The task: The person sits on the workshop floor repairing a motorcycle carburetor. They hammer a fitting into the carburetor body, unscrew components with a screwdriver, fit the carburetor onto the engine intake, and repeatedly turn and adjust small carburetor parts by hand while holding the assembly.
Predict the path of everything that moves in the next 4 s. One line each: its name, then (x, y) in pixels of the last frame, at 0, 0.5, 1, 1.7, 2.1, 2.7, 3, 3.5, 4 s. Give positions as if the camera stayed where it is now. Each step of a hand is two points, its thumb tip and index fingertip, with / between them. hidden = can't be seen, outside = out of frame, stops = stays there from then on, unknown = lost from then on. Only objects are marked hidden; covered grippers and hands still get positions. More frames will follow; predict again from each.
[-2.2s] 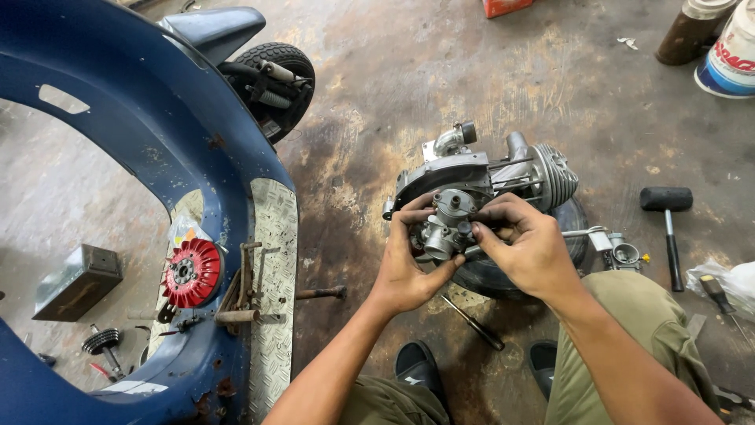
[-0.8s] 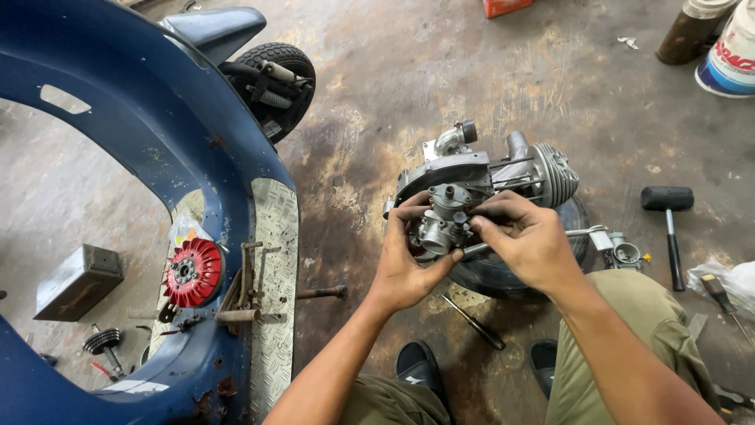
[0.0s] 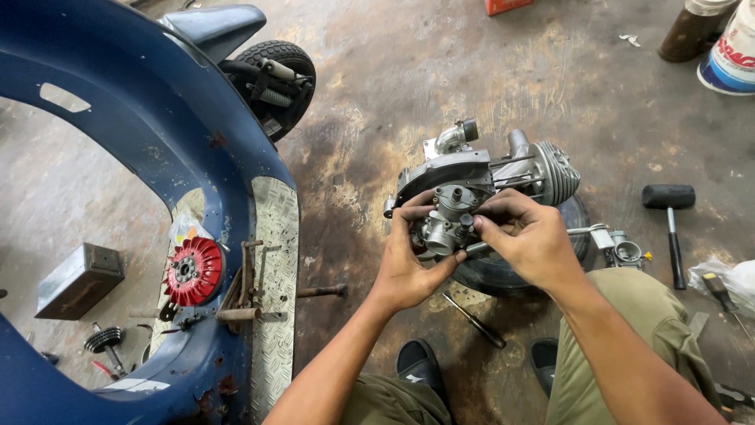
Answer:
silver metal carburetor: (449, 221) (451, 222) (452, 221) (461, 235) (465, 246) (462, 236) (463, 233) (466, 229) (466, 238)
left hand: (463, 256)/(430, 215) (465, 257)/(431, 215) (466, 256)/(434, 213) (461, 257)/(440, 231) (469, 282)/(430, 250) (462, 278)/(441, 221) (463, 273)/(443, 215) (466, 266)/(444, 212) (489, 277)/(446, 225)
right hand: (479, 223)/(481, 218) (480, 226)/(482, 218) (482, 226)/(484, 220) (491, 232)/(486, 225) (502, 254)/(501, 242) (494, 257)/(497, 240) (493, 251)/(499, 236) (497, 240)/(501, 233) (493, 226)/(491, 226)

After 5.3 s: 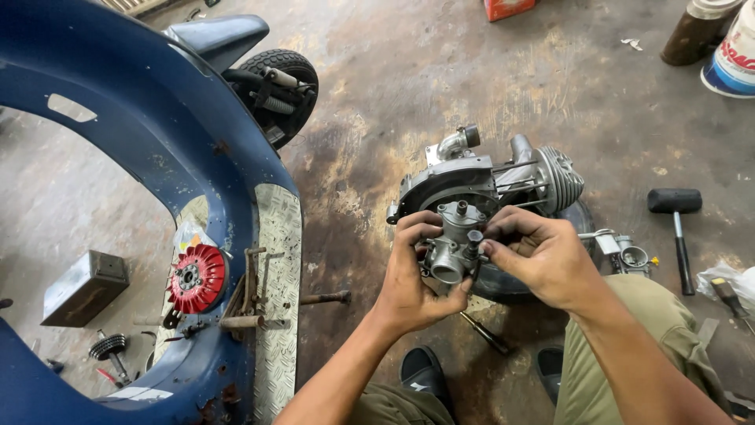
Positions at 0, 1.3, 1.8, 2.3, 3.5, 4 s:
silver metal carburetor: (455, 243) (470, 221) (467, 222) (467, 221) (436, 222) (488, 204)
left hand: (470, 282)/(437, 229) (456, 242)/(450, 223) (451, 236)/(447, 222) (451, 237)/(447, 224) (448, 242)/(429, 214) (494, 231)/(474, 198)
right hand: (486, 245)/(488, 241) (452, 247)/(492, 211) (460, 243)/(495, 218) (455, 238)/(493, 216) (450, 233)/(452, 234) (512, 288)/(531, 235)

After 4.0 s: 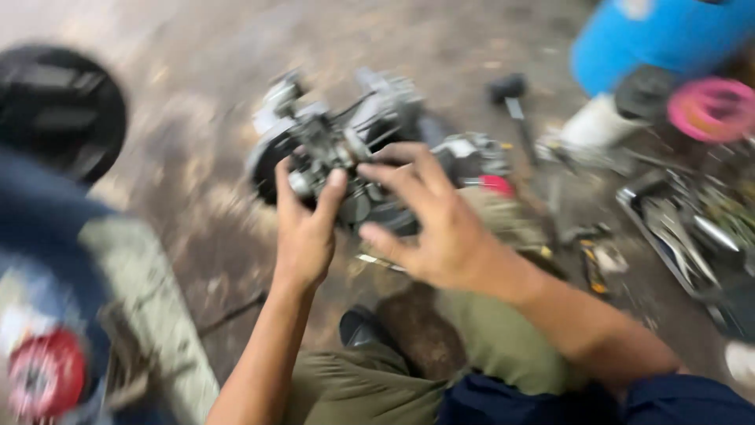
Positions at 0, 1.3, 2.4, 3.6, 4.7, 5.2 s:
silver metal carburetor: (323, 153) (731, 127) (736, 111) (741, 124) (714, 162) outside
left hand: (337, 180)/(311, 151) outside/(699, 117) outside/(715, 99) outside/(718, 115) (733, 184)/(693, 152) outside
right hand: (365, 232)/(363, 170) (599, 256)/(597, 256) (623, 262)/(621, 261) (706, 185)/(736, 168) (710, 196)/(730, 170) outside

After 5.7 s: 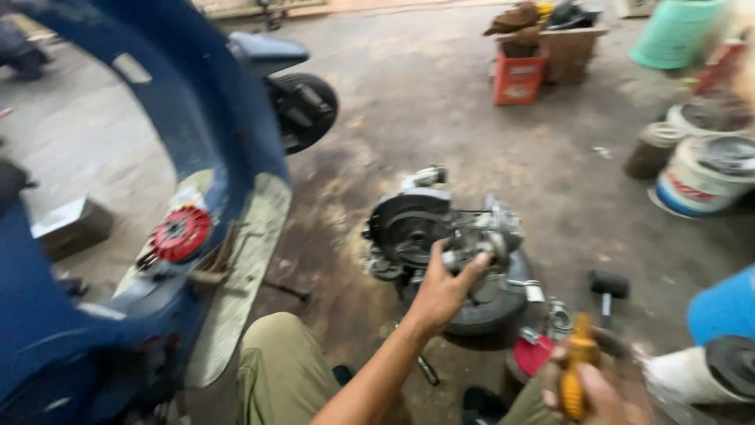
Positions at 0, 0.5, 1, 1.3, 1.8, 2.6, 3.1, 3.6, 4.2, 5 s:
silver metal carburetor: (474, 246) (372, 285) (363, 276) (363, 275) (344, 276) (341, 280) (346, 278) (349, 270) (342, 269) (342, 268)
yellow-handled screwdriver: (579, 348) (404, 318) (392, 310) (391, 306) (418, 280) (446, 324) (401, 306) (382, 283) (388, 277) (371, 289)
left hand: (481, 263)/(463, 242) (348, 277)/(358, 273) (348, 273)/(354, 266) (346, 270)/(354, 266) (320, 272)/(335, 273) (318, 262)/(330, 268) (323, 261)/(327, 282) (334, 268)/(335, 267) (324, 267)/(330, 264) (322, 266)/(330, 259)
right hand: (587, 378)/(595, 328) (427, 335)/(419, 314) (416, 333)/(408, 314) (415, 329)/(407, 310) (429, 298)/(431, 282) (446, 336)/(458, 339) (404, 318)/(412, 311) (388, 307)/(390, 293) (392, 298)/(401, 284) (396, 309)/(390, 302)

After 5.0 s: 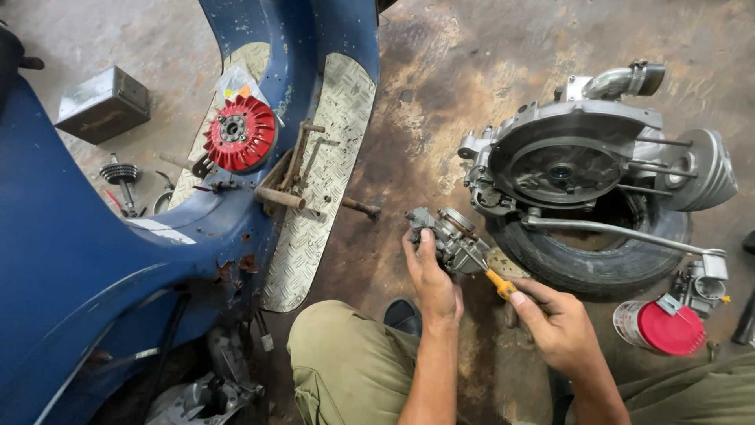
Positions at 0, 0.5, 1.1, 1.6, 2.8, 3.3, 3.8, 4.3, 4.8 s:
yellow-handled screwdriver: (499, 282) (504, 285) (507, 280) (515, 287) (516, 281) (516, 278) (517, 282) stops
left hand: (424, 236)/(430, 223) (433, 240)/(430, 223) (440, 246)/(431, 225) (444, 244)/(433, 225) (451, 243)/(437, 223) (440, 245)/(433, 223) (439, 249)/(437, 221) (439, 249)/(437, 224) (449, 251)/(443, 225)
right hand: (518, 302)/(505, 288) (525, 295)/(504, 288) (523, 300)/(519, 272) (520, 309)/(521, 280) (524, 302)/(534, 277) (525, 300)/(532, 273) (521, 301)/(530, 276) (517, 299)/(530, 270) (521, 294)/(525, 275)

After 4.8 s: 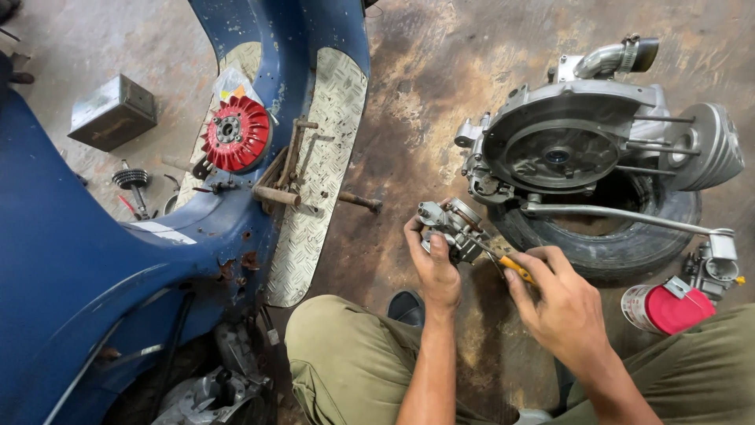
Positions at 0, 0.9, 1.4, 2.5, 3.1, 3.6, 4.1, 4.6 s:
silver metal carburetor: (451, 230) (470, 235) (471, 236) (477, 236) stops
yellow-handled screwdriver: (511, 264) (521, 274) (522, 276) (591, 317) (584, 317) (583, 316) hidden hidden
left hand: (434, 238)/(431, 212) (458, 241)/(451, 215) (461, 243)/(451, 218) (489, 244)/(463, 220) (486, 240)/(463, 219) (478, 242)/(457, 225) (495, 245)/(464, 226) (507, 250)/(468, 225)
right hand: (512, 276)/(515, 257) (511, 278)/(518, 265) (509, 277)/(520, 268) (511, 263)/(494, 241) (500, 260)/(498, 241) (496, 255)/(498, 241) (501, 258)/(500, 247) (504, 258)/(504, 247)

